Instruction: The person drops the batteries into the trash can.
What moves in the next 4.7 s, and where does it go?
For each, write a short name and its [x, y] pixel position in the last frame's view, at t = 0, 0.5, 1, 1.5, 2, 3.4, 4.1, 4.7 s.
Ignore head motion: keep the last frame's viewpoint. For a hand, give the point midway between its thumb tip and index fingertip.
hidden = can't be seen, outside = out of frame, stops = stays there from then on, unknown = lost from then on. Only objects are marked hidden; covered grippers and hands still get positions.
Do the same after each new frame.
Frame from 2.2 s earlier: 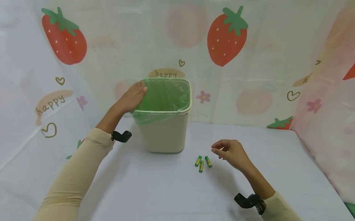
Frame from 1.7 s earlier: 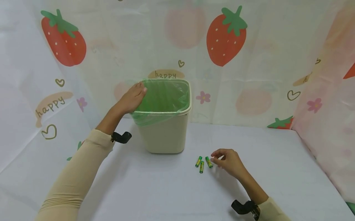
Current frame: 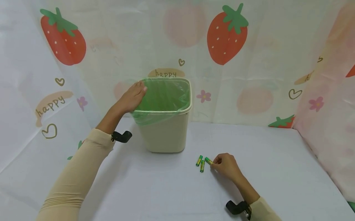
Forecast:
green and yellow battery: [210, 161] [207, 156] [205, 147] [205, 134] [206, 120] [179, 90] [166, 98] hidden
right hand: [208, 161] [207, 157] [205, 147] [206, 135] [208, 119] [181, 88] [168, 93] [174, 90]

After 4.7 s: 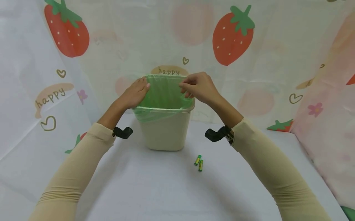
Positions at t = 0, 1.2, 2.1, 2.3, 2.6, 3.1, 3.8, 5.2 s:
right hand: [178, 89] [196, 112] [201, 139] [201, 143] [201, 150] [200, 158] [198, 163] [200, 164]

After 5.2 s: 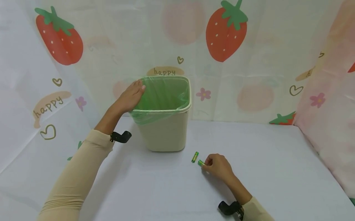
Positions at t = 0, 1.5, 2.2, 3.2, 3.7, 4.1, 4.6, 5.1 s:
green and yellow battery: [202, 164] [208, 149] [208, 128] [185, 90] [173, 92] [170, 92] hidden hidden
right hand: [201, 163] [204, 147] [203, 125] [182, 90] [170, 90] [167, 91] [169, 93] [175, 96]

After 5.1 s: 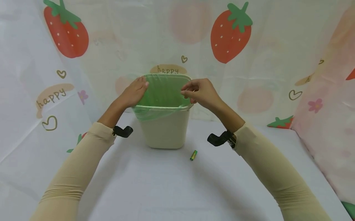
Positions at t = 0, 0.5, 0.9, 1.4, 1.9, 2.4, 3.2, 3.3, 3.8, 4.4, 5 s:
right hand: [179, 94] [185, 97] [191, 107] [191, 122] [190, 136] [190, 144] [193, 150] [193, 150] [193, 152] [193, 155] [193, 158]

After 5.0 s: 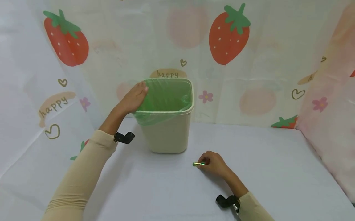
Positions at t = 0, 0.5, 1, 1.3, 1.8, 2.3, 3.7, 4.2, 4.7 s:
green and yellow battery: [199, 165] [198, 161] [196, 157] [196, 153] [198, 144] [194, 128] [172, 93] [168, 99] hidden
right hand: [195, 161] [194, 160] [191, 156] [191, 152] [193, 144] [190, 128] [170, 96] [168, 99] unknown

